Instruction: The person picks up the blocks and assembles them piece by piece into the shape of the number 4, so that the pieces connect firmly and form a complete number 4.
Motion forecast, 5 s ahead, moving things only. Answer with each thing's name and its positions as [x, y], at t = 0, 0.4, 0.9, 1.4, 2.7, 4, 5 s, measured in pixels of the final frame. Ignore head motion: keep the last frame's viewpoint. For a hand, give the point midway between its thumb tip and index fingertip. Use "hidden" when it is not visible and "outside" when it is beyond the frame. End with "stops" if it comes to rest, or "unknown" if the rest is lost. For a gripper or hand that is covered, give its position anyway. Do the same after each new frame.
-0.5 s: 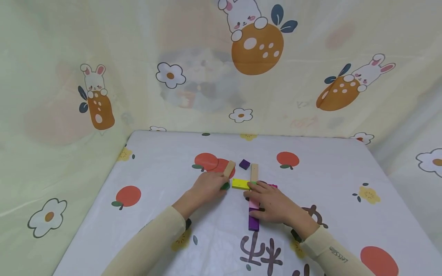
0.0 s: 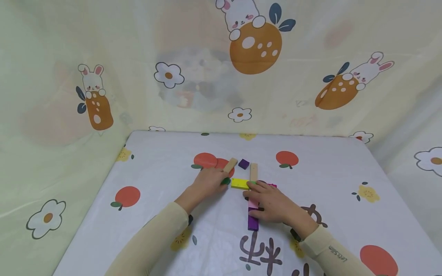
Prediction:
right hand: [253, 202] [254, 202] [253, 202] [253, 202] [251, 188] [231, 167] [232, 169]

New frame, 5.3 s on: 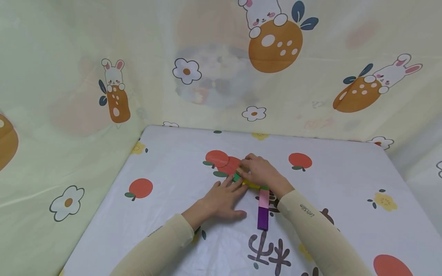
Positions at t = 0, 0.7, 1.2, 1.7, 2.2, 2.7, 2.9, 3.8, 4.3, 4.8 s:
right hand: [245, 168] [245, 169] [248, 170] [252, 172] [251, 174] [251, 174] [250, 168] [258, 160] [257, 159] unknown

